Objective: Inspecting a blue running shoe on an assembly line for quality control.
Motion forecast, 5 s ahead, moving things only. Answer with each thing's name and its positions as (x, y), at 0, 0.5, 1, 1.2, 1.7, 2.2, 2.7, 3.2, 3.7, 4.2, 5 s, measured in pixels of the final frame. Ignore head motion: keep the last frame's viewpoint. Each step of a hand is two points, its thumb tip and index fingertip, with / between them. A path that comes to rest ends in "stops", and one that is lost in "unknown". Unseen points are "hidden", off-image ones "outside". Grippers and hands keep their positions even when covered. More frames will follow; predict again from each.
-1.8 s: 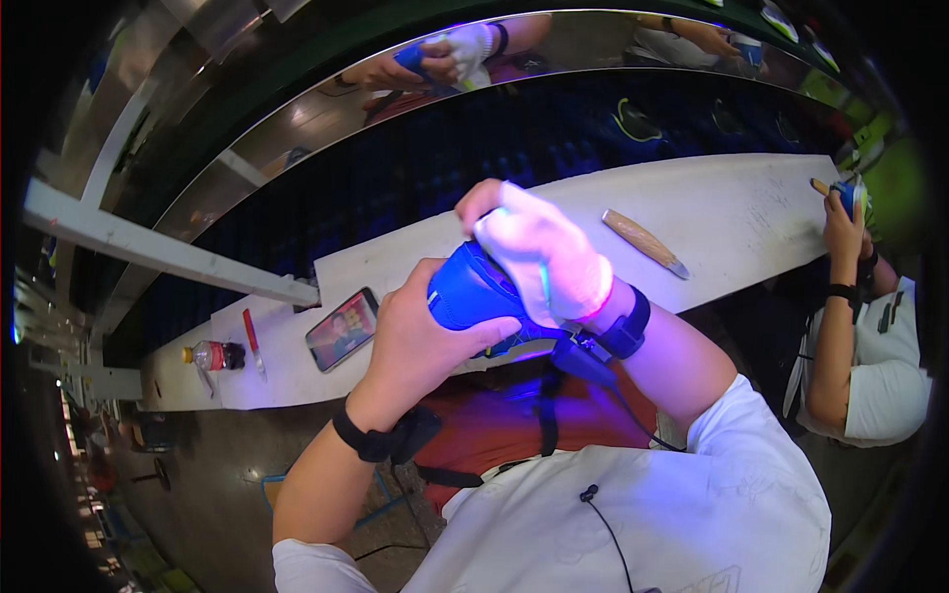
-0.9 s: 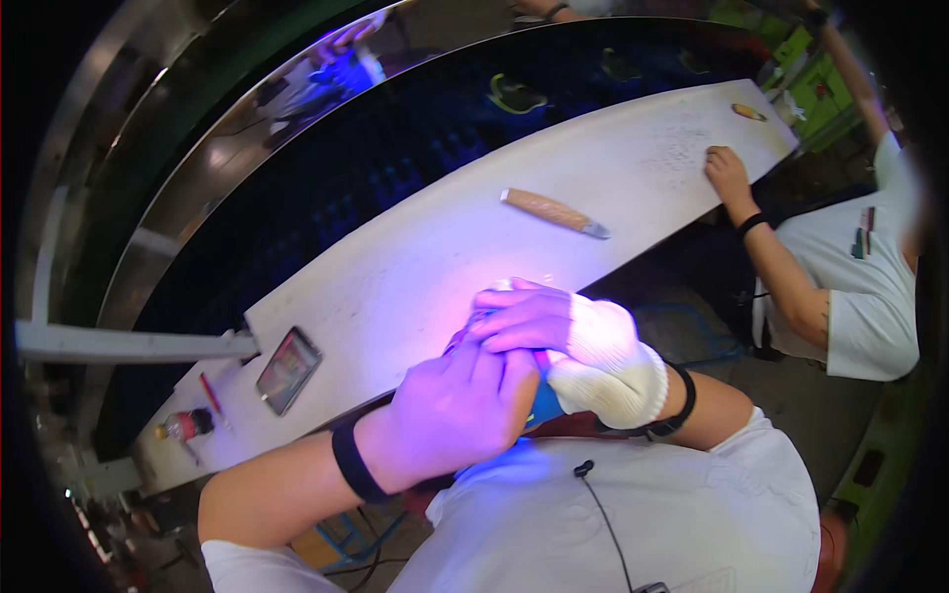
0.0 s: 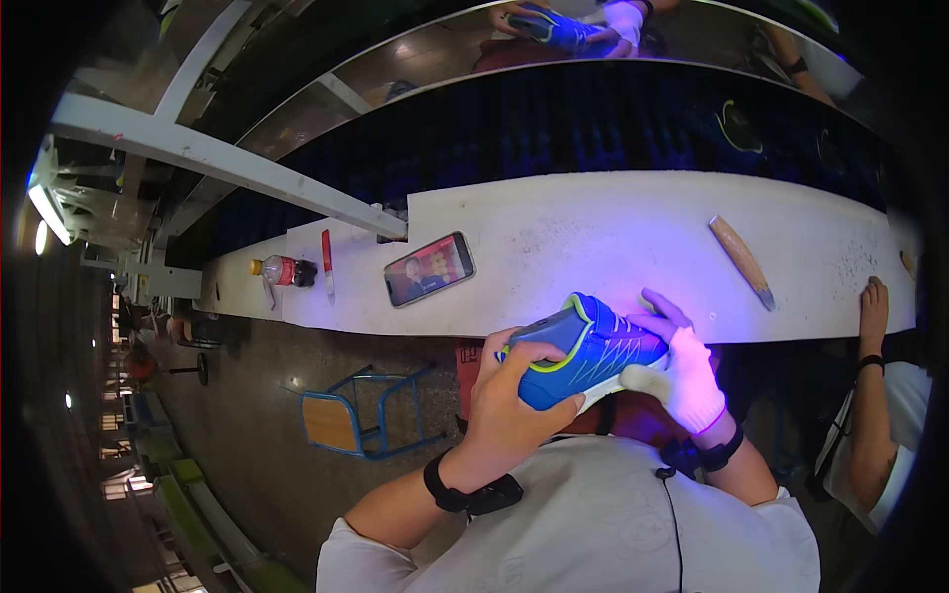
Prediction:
blue running shoe: (581, 356) (656, 305) hidden hidden hidden hidden hidden hidden hidden hidden hidden
blue running shoe: (740, 127) (740, 127) (740, 127) (683, 111) (577, 189) (573, 252) (590, 263) (609, 303) (600, 338) (599, 358) (533, 356)
white and green shoe sole: hidden outside outside outside outside outside (733, 288) (701, 361) (616, 405) (613, 426) (524, 412)
left hand: (574, 401)/(552, 355) (549, 377)/(519, 261) (570, 303)/(556, 268) (576, 300)/(558, 268) (572, 292)/(542, 239) (592, 309)/(551, 244) (589, 354)/(616, 334) (626, 342)/(601, 309) (592, 417)/(571, 394) (582, 453)/(566, 402) (528, 444)/(508, 388)
right hand: (624, 384)/(632, 319) (732, 294)/(746, 284) unknown

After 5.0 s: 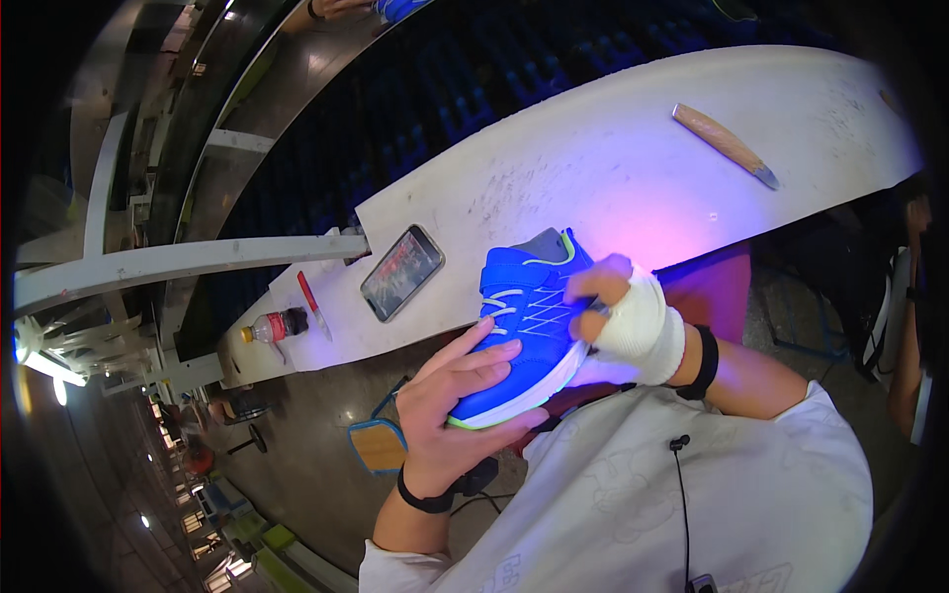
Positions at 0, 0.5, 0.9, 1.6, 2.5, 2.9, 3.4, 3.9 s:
blue running shoe: (523, 329) (517, 319) (579, 276) (670, 275) (637, 203) (583, 256) (495, 270) (650, 251)
white and green shoe sole: (531, 394) (547, 361) (590, 347) (709, 336) (652, 249) (630, 253) (550, 220) (677, 214)
left hand: (547, 425)/(504, 375) (532, 380)/(468, 311) (548, 383)/(536, 313) (695, 346)/(657, 321) (594, 295)/(575, 213) (616, 311)/(559, 197) (547, 291)/(495, 229) (663, 303)/(596, 219)
right hand: (567, 345)/(578, 321) (554, 345)/(562, 326) (600, 361)/(636, 286) (702, 375)/(719, 305) (733, 207)/(716, 197) (635, 288)/(577, 164) (530, 144)/(497, 165) (685, 216)/(606, 175)

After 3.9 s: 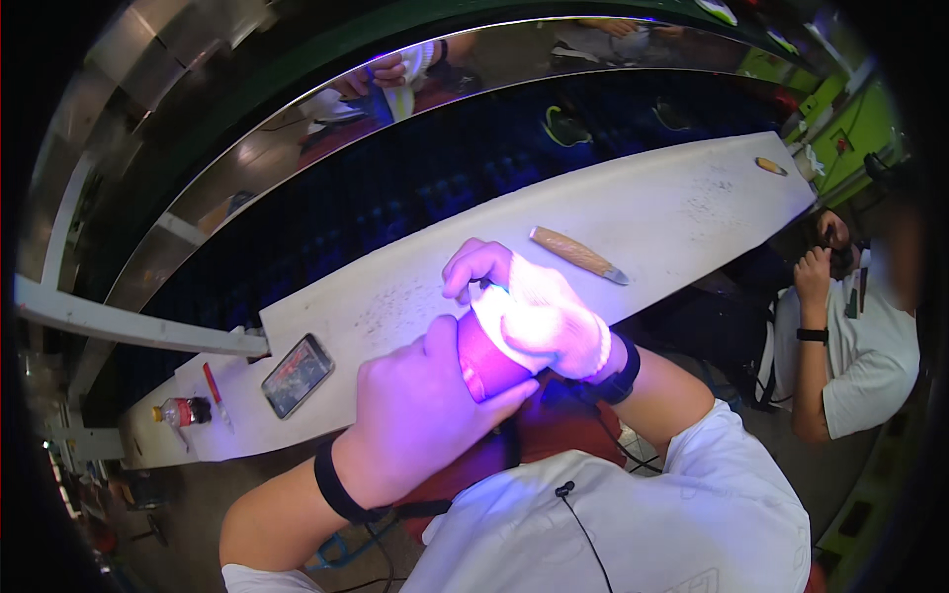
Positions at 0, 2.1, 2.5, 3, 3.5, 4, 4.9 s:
blue running shoe: (566, 126) (552, 112) (435, 192) (426, 344) (436, 313) (469, 339) (456, 388)
white and green shoe sole: (718, 10) (718, 10) (718, 10) outside (526, 318) (490, 419) (474, 456)
left hand: (513, 392)/(452, 331) (445, 360)/(418, 333) (441, 361)/(388, 319) (441, 368)/(422, 341) (449, 405)/(459, 380) (472, 402)/(439, 405) (464, 476)/(436, 440)
right hand: (501, 325)/(452, 299) (523, 139)/(530, 107) (463, 199)/(462, 176) outside (580, 285)/(585, 258) (514, 417)/(529, 386) (479, 474)/(511, 435)

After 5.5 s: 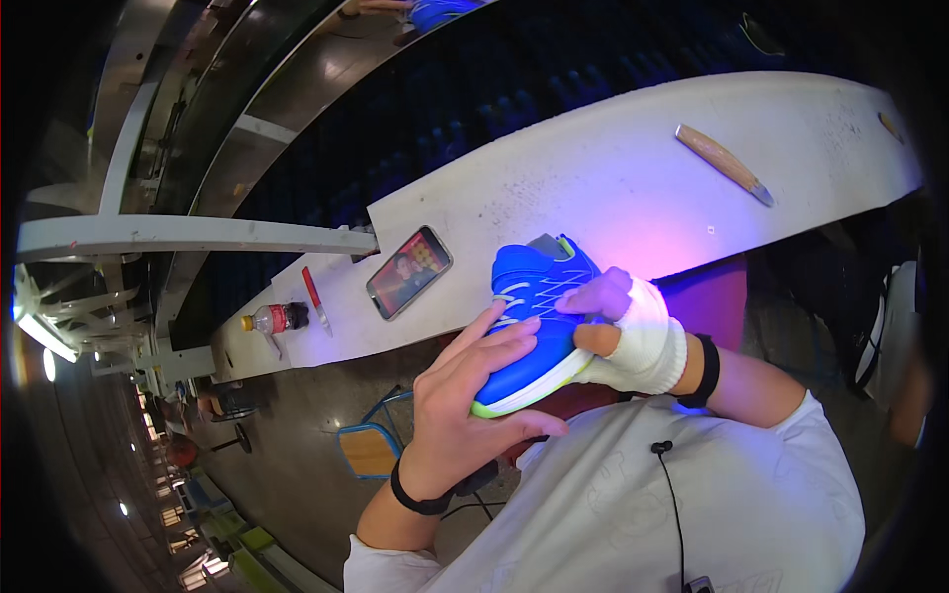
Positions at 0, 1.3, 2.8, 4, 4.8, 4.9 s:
blue running shoe: (537, 319) (520, 321) (668, 255) (543, 253) (706, 308) (701, 319)
white and green shoe sole: (537, 387) (542, 361) (696, 292) (621, 220) (737, 282) (733, 293)
left hand: (562, 430)/(528, 348) (533, 382)/(469, 305) (645, 307)/(637, 276) (590, 307)/(542, 218) (702, 341)/(688, 262) (694, 345)/(689, 266)
right hand: (564, 371)/(576, 337) (546, 349)/(553, 332) (710, 309)/(725, 276) (624, 152)/(577, 148) (741, 310)/(662, 216) (724, 340)/(666, 231)

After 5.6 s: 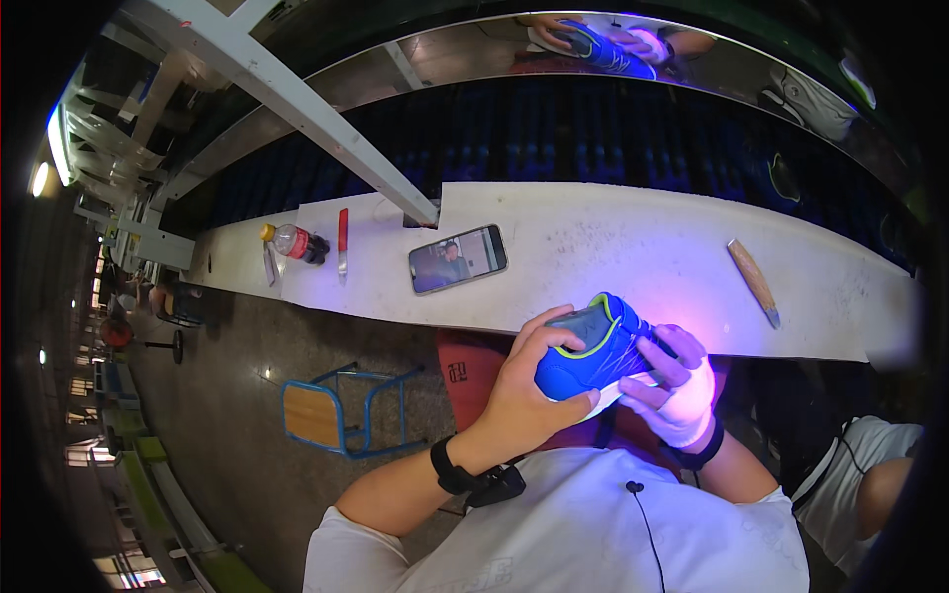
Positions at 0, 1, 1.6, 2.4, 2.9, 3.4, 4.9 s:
blue running shoe: (783, 178) (783, 178) (748, 152) (593, 294) (587, 284) (618, 252) (637, 316)
white and green shoe sole: (857, 82) (857, 82) (857, 82) (835, 66) (818, 76) (748, 318) (747, 323)
left hand: (595, 399)/(580, 343) (589, 418)/(570, 334) (529, 409)/(517, 376) (611, 328)/(602, 273) (612, 350)/(596, 295) (629, 316)/(639, 270) (649, 368)/(642, 307)

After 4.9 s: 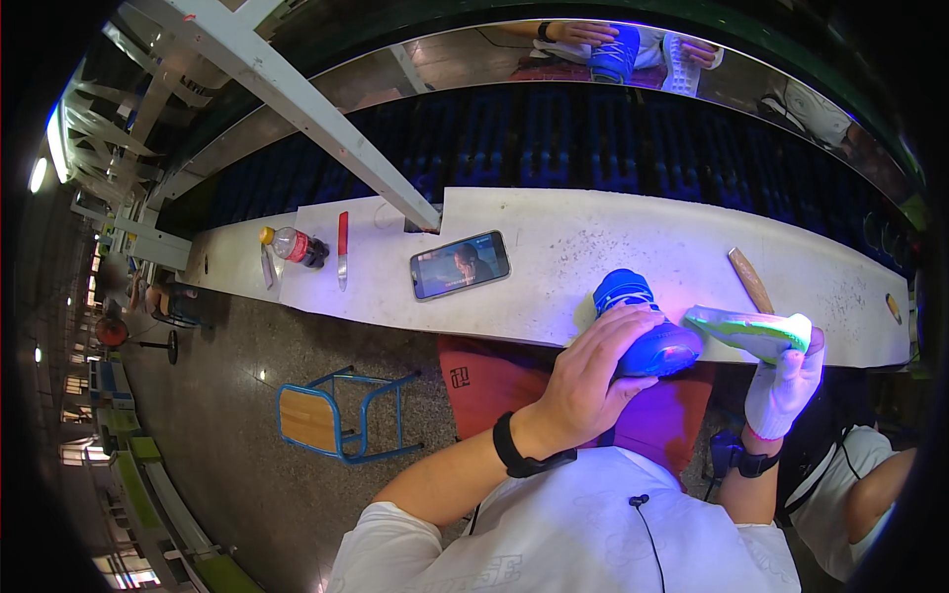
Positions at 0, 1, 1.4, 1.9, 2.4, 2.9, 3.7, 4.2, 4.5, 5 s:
blue running shoe: (644, 326) (641, 334) (633, 352) (634, 361) (623, 344) (572, 353) (552, 362) (544, 356) stops
white and green shoe sole: (749, 332) (658, 399) (649, 419) (648, 430) (650, 415) (558, 410) (539, 422) (537, 409) (548, 402) (547, 398)
left hand: (655, 378)/(649, 317) (643, 423)/(625, 384) (638, 438)/(606, 409) (635, 448)/(610, 422) (636, 422)/(645, 396) (568, 446)/(562, 370) (539, 435)/(543, 385) (517, 428)/(523, 380) (526, 431)/(512, 328) (531, 422)/(507, 321)
right hand: (798, 361)/(793, 327) (657, 424)/(686, 390) (643, 436)/(682, 406) (636, 447)/(680, 419) (621, 430)/(670, 401) (583, 406)/(606, 378) (578, 408)/(604, 382) (570, 405)/(600, 370) (573, 387)/(588, 370) (573, 380)/(585, 372)

